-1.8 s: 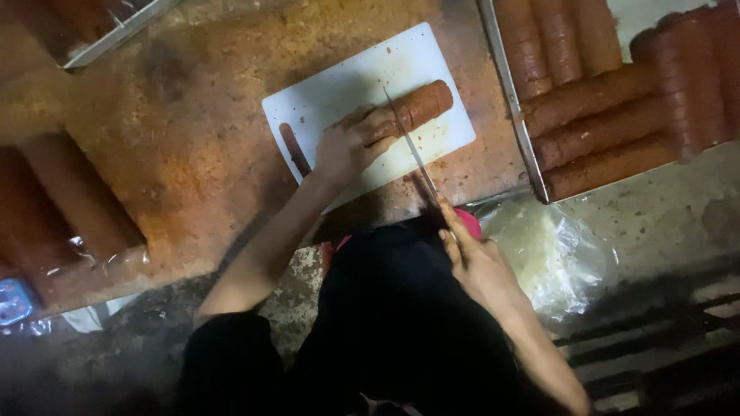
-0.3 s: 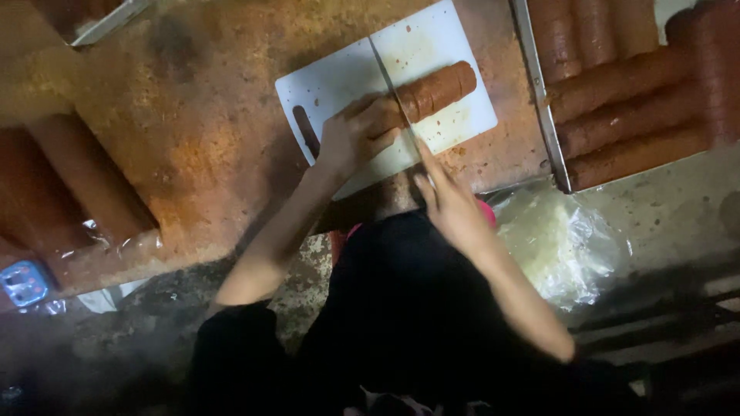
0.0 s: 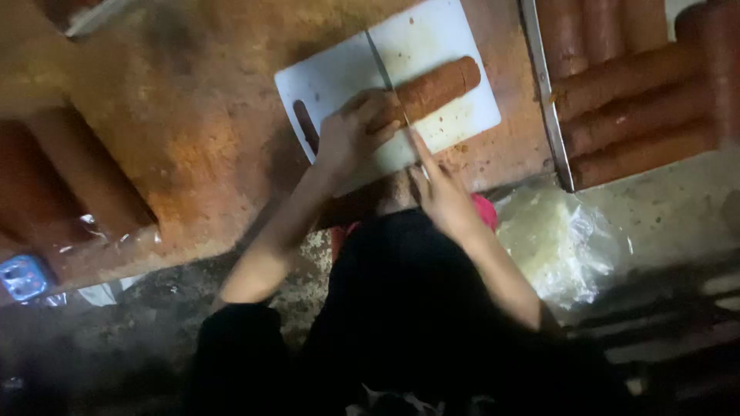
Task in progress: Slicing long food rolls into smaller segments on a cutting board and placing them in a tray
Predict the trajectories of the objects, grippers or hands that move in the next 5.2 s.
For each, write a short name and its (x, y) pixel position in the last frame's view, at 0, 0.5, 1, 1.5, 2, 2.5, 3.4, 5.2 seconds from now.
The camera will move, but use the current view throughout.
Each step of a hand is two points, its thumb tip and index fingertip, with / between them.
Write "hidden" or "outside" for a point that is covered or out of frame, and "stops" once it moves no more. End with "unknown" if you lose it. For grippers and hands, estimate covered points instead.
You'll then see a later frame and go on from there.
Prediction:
white-handled kitchen knife: (400, 109) (424, 170) (378, 93) (413, 183) (401, 174) (382, 143) (340, 96) (492, 59)
brown cake roll: (419, 98) (405, 113) (408, 103) (402, 115) (402, 114) (407, 111) (406, 111) outside
left hand: (396, 122)/(391, 94) (383, 146)/(379, 110) (387, 136)/(385, 104) (387, 146)/(376, 104) (372, 144)/(368, 116) (373, 137)/(369, 115) (359, 149)/(357, 130) (664, 16)/outside
right hand: (412, 171)/(411, 132) (445, 247)/(443, 209) (389, 162)/(384, 118) (427, 250)/(424, 207) (412, 238)/(409, 195) (393, 201)/(390, 164) (356, 158)/(349, 120) outside

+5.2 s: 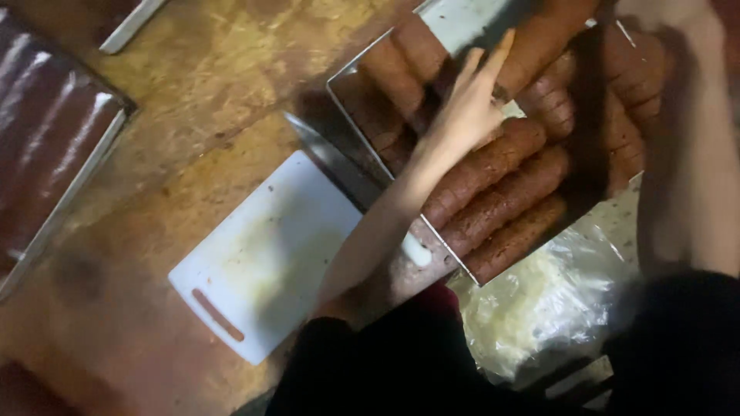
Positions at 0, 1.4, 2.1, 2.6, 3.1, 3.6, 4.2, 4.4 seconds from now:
white-handled kitchen knife: (361, 187) (361, 187) (361, 187) (361, 187) (361, 187) (361, 187) (372, 209) (376, 212)
brown cake roll: hidden (49, 401) (253, 346) (262, 332) (258, 297) (283, 265) (279, 266) (276, 267)
clear plastic wrap sheet: hidden (57, 381) (296, 312) (514, 184) (539, 303) stops
left hand: (493, 105)/(504, 41) (101, 394)/(30, 402) (298, 338)/(254, 296) (283, 332)/(273, 283) (290, 297)/(258, 258) (308, 273)/(280, 237) (330, 240)/(309, 206) (326, 239)/(314, 212)
right hand: (619, 28)/(619, 37) (352, 355)/(335, 339) (306, 317)/(288, 292) (563, 272)/(567, 254) (536, 334)/(550, 349) (487, 294)/(482, 280) (399, 277)/(417, 266) (413, 292)/(423, 270)

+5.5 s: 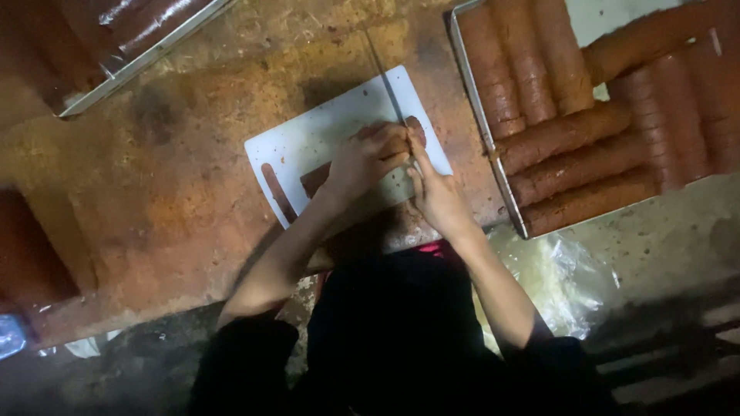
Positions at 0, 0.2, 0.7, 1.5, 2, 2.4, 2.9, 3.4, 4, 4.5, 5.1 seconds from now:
white-handled kitchen knife: (395, 106) (425, 187) (425, 201) (407, 188) (408, 217) (391, 171) (403, 219) (399, 221) (366, 165) (388, 229) (337, 140)
left hand: (406, 153)/(404, 129) (405, 154)/(402, 128) (391, 163)/(386, 137) (391, 159)/(390, 133) (381, 169)/(379, 138) (382, 168)/(382, 144) (382, 165)/(375, 145) (370, 172)/(367, 145) (371, 169)/(366, 145) (357, 183)/(355, 158) (360, 177)/(359, 154)
right hand: (411, 177)/(409, 140) (438, 247)/(436, 210) (453, 277)/(449, 238) (423, 248)/(422, 211) (430, 286)/(427, 244) (408, 236)/(406, 198) (422, 276)/(422, 239) (423, 286)/(419, 248) (378, 224)/(377, 184) (413, 296)/(412, 254) (362, 203)/(357, 164)

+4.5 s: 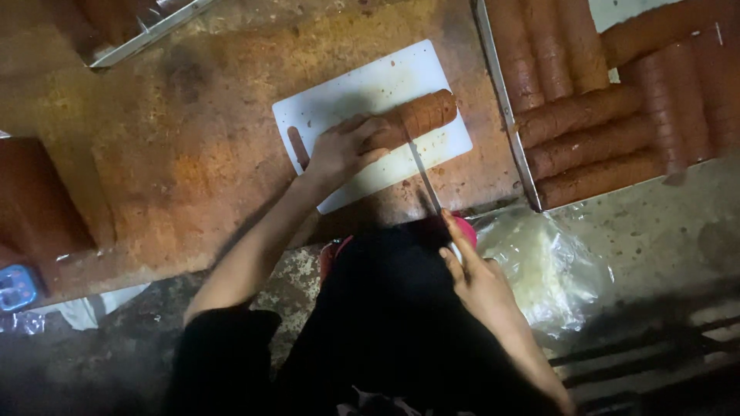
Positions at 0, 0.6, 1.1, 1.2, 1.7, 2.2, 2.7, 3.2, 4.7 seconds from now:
white-handled kitchen knife: (425, 183) (381, 102) (410, 185) (412, 185) (395, 168) (390, 171) (391, 182) (348, 108) (366, 186)
left hand: (388, 149)/(387, 125) (389, 146)/(390, 123) (389, 148)/(387, 121) (380, 154)/(380, 123) (376, 153)/(371, 128) (378, 150)/(370, 126) (372, 173)/(367, 140) (365, 158)/(362, 130) (352, 164)/(344, 141)
right hand: (441, 255)/(440, 216) (394, 165)/(392, 128) (422, 242)/(422, 209) (426, 240)/(425, 206) (409, 234)/(408, 199) (397, 219)/(397, 187) (412, 252)/(409, 215) (368, 172)/(367, 140) (384, 247)/(380, 219)

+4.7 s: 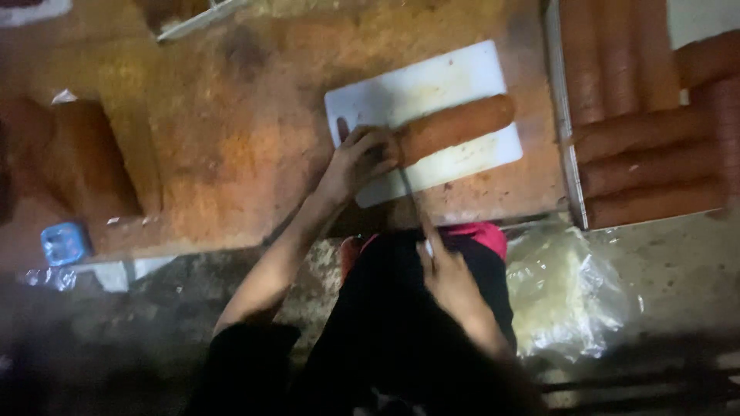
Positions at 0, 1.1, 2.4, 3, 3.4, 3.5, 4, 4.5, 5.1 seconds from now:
white-handled kitchen knife: (408, 191) (522, 86) stops
brown cake roll: (439, 131) (438, 134) (725, 23) outside stops
brown cake roll: (98, 162) (98, 162) (98, 162) (98, 162) (98, 162) (98, 162) (212, 117) (436, 155) (536, 174)
clear plastic wrap sheet: (104, 162) (104, 162) (104, 162) (104, 162) (104, 162) (104, 162) (207, 107) (441, 148) (630, 188)
left hand: (397, 167)/(393, 144) (409, 166)/(397, 125) (668, 43)/(675, 37) (418, 74)/(422, 23) (157, 180)/(92, 163) (141, 177)/(83, 170) (256, 166)/(215, 143) (458, 182)/(429, 147) (558, 179)/(521, 155)
right hand: (421, 253)/(418, 225) (488, 151)/(494, 99) outside outside (579, 230)/(592, 205) (563, 239)/(570, 212) (446, 222)/(447, 203) (453, 149)/(439, 156) (659, 200)/(642, 203)

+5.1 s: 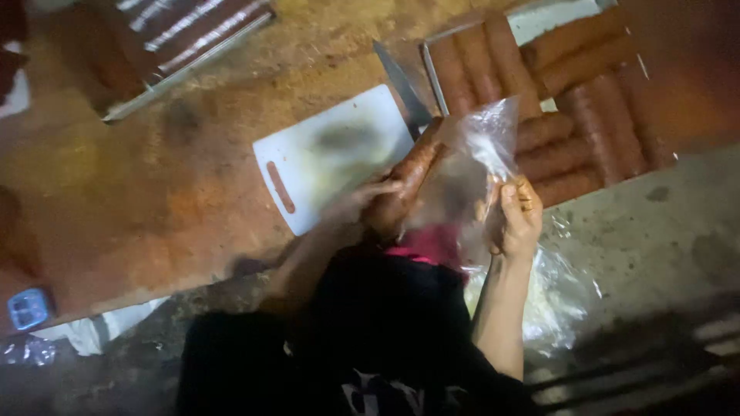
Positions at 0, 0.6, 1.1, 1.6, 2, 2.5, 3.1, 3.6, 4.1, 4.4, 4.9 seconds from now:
white-handled kitchen knife: (414, 106) (414, 106) (414, 106) (417, 101) (415, 124) (414, 173) (393, 178) (366, 123) (391, 177) (395, 185) (354, 127)
brown cake roll: (407, 179) (340, 158) (335, 157) (341, 153) (338, 151) (336, 155) stops
clear plastic wrap sheet: (468, 179) (580, 275) (525, 279) stops
left hand: (426, 180)/(412, 165) (349, 182)/(339, 141) (355, 171)/(336, 138) (360, 170)/(345, 138) (372, 153)/(362, 123) (372, 150)/(373, 130) (374, 149)/(371, 135) (374, 147)/(366, 133) (368, 155)/(365, 132) (364, 156)/(360, 140) (364, 156)/(357, 138)
right hand: (507, 184)/(498, 189) (580, 298)/(578, 286) (497, 277)/(502, 276) (423, 152)/(422, 126) (423, 167)/(428, 141) (436, 240)/(436, 208) (415, 242)/(412, 214) (381, 184)/(377, 153) (404, 229)/(403, 198) (417, 251)/(413, 219) (366, 182)/(365, 158)

